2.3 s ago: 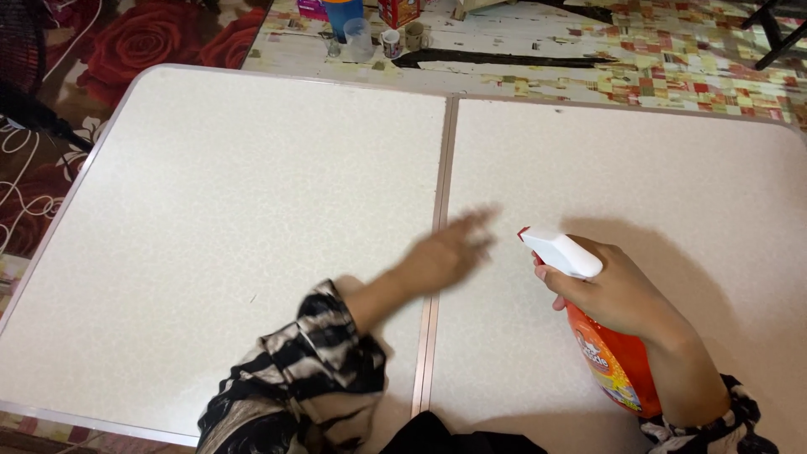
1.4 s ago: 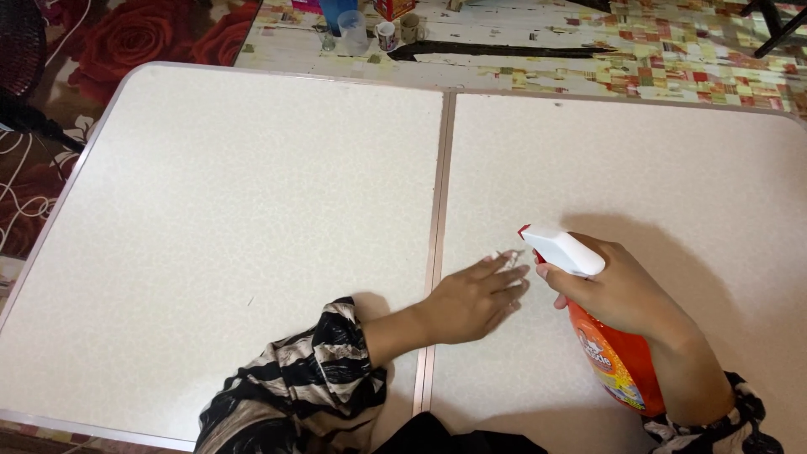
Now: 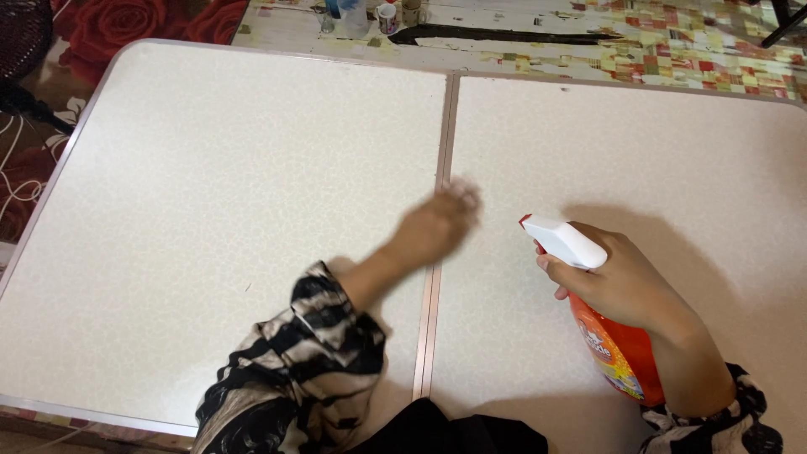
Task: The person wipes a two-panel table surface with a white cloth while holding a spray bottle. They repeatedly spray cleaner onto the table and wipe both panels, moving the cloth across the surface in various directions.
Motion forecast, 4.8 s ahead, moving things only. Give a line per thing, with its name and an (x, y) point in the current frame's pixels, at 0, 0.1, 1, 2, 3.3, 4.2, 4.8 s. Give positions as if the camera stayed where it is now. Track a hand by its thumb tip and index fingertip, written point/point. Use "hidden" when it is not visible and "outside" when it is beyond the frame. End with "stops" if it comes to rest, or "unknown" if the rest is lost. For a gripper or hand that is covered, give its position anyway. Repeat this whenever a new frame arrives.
small white cloth: (462, 192) (410, 152) (492, 214) (390, 146) (495, 235) (280, 142) (461, 200)
left hand: (474, 216)/(477, 188) (424, 167)/(420, 147) (502, 261)/(507, 237) (403, 159)/(393, 139) (507, 283)/(513, 252) (310, 157)/(298, 136) (471, 235)/(477, 200)

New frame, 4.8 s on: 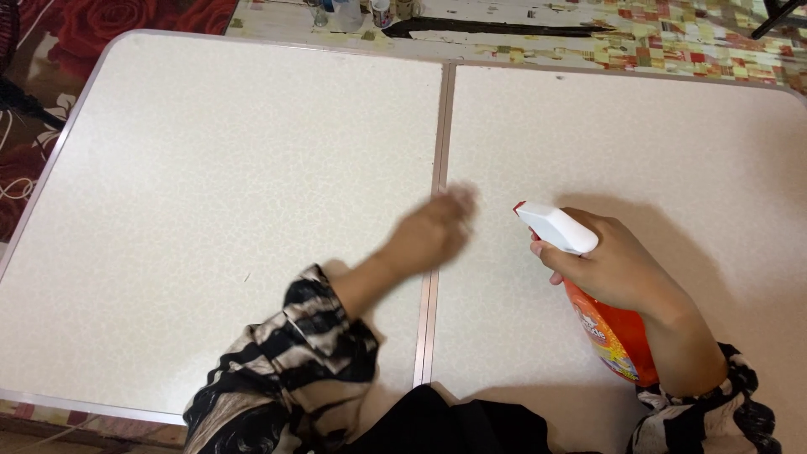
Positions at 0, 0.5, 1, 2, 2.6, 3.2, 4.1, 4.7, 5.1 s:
orange spray bottle with white head: (593, 308) (589, 313) (593, 312) (592, 313) (591, 313) (588, 311) (519, 263) (459, 243) (454, 236)
small white cloth: (456, 193) (277, 130) (459, 197) (447, 187) (368, 151) (268, 123) (420, 180) (280, 135) (281, 134)
left hand: (467, 228)/(473, 193) (307, 141)/(290, 124) (469, 235)/(474, 207) (458, 226)/(461, 200) (394, 170)/(377, 141) (297, 133)/(286, 127) (434, 216)/(435, 195) (307, 159)/(295, 136) (308, 159)/(297, 137)
right hand: (540, 253)/(538, 241) (539, 257)/(535, 247) (540, 255)/(540, 247) (540, 257)/(538, 248) (539, 255)/(539, 253) (535, 254)/(535, 250) (463, 211)/(473, 204) (396, 197)/(405, 206) (394, 192)/(403, 199)

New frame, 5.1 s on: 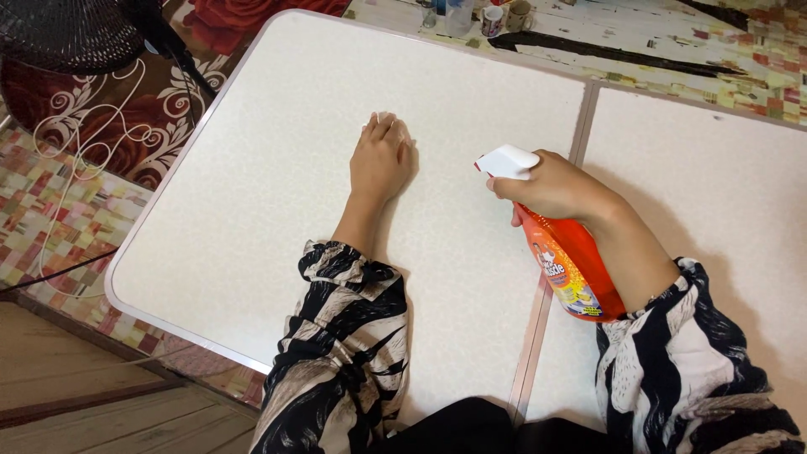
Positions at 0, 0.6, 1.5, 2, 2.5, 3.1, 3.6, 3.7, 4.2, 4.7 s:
orange spray bottle with white head: (556, 238) (556, 237) (615, 246) (600, 248) stops
small white cloth: (385, 120) (368, 116) (394, 118) (450, 152) (435, 137) (527, 199) (367, 119) (346, 114) (502, 173) (330, 116)
left hand: (406, 146)/(398, 125) (393, 135)/(375, 116) (417, 144)/(410, 122) (468, 179)/(472, 161) (449, 159)/(445, 137) (532, 241)/(539, 217) (402, 134)/(384, 93) (375, 135)/(355, 111) (514, 210)/(522, 185) (360, 132)/(342, 112)
right hand: (502, 187)/(505, 196) (498, 182)/(504, 186) (612, 186)/(616, 194) (609, 190)/(615, 184) (612, 187)/(621, 175) (616, 183)/(624, 173) (616, 191)/(625, 169) (615, 190)/(624, 166) (614, 186)/(618, 166) (610, 189)/(616, 169)

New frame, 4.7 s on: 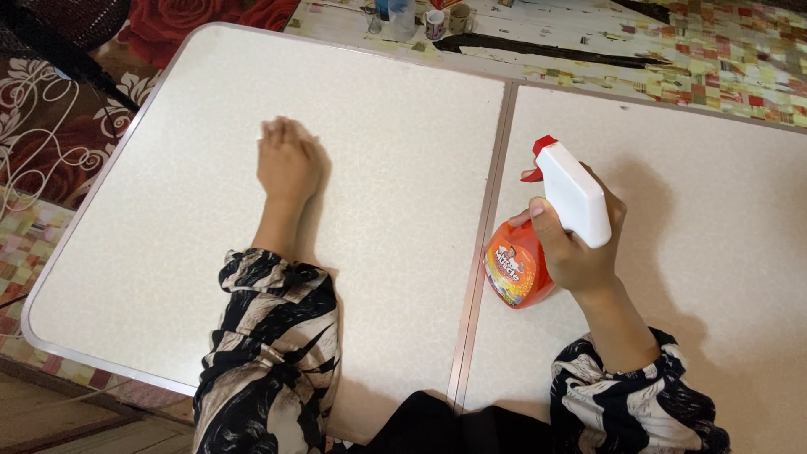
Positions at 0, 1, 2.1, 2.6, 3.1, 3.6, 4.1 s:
orange spray bottle with white head: (527, 248) (528, 247) (529, 244) (526, 236) (537, 253) (528, 288) (549, 283)
small white cloth: (276, 127) (306, 123) (314, 126) (384, 142) (398, 144) (389, 145) (388, 147)
left hand: (309, 143)/(289, 123) (334, 145)/(321, 124) (340, 147)/(329, 134) (406, 171)/(404, 152) (413, 170)/(412, 151) (397, 160)/(392, 141) (398, 160)/(392, 141)
right hand: (534, 194)/(539, 174) (535, 191)/(540, 173) (537, 190)/(536, 169) (532, 183)/(540, 154) (534, 182)/(526, 175) (492, 217)/(486, 224) (507, 209)/(505, 217)

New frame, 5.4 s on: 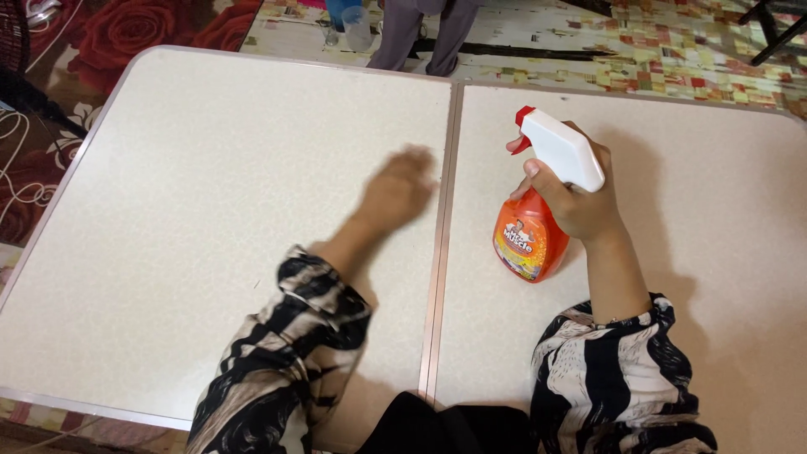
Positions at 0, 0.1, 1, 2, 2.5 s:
small white cloth: (416, 156) (359, 131) (382, 136) (395, 147) (412, 156)
left hand: (433, 185)/(428, 159) (382, 155)/(369, 133) (397, 161)/(394, 139) (412, 171)/(407, 146) (436, 185)/(426, 159)
right hand: (520, 152)/(519, 153) (518, 157)/(521, 158) (511, 166)/(510, 146) (507, 162)/(505, 135) (512, 164)/(509, 131)

